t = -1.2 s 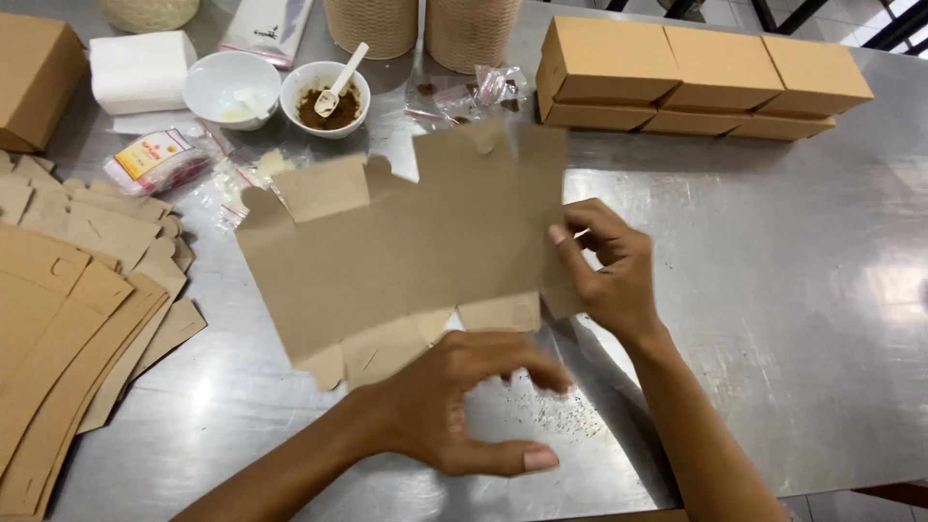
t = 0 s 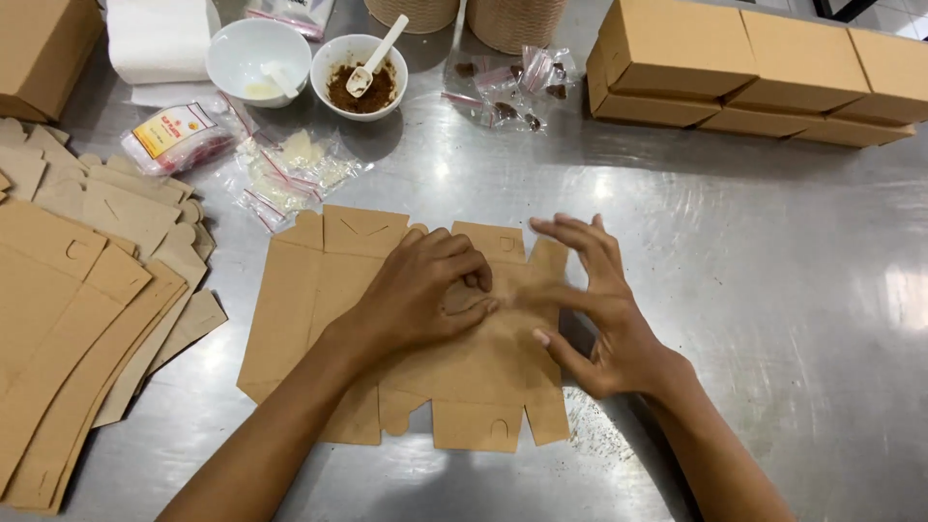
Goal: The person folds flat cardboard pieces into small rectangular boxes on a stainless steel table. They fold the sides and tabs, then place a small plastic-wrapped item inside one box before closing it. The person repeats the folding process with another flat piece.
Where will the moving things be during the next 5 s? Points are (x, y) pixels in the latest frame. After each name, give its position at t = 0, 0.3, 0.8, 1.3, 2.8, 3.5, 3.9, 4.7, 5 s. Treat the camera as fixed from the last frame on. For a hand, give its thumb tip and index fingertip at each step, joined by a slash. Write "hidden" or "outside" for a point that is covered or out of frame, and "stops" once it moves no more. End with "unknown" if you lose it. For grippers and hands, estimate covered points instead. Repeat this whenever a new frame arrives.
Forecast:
left hand: (495, 306)/(479, 293) (488, 300)/(483, 285) (495, 313)/(494, 228) (501, 317)/(501, 239) (498, 410)/(507, 241) stops
right hand: (534, 331)/(515, 305) (543, 289)/(556, 226) (559, 277)/(573, 242) (570, 263)/(566, 233) (517, 312)/(537, 230) (518, 309)/(535, 228) (511, 373)/(533, 227) (513, 317)/(535, 223) (520, 272)/(537, 228)

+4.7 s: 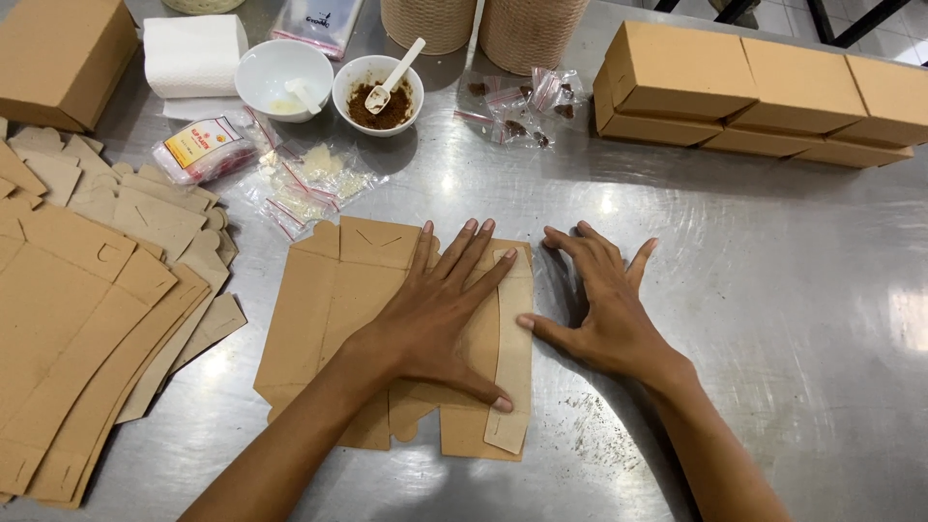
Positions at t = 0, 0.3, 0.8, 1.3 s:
right hand: (522, 325)/(545, 234) (529, 281)/(546, 240) (525, 320)/(542, 239) (518, 391)/(532, 244)

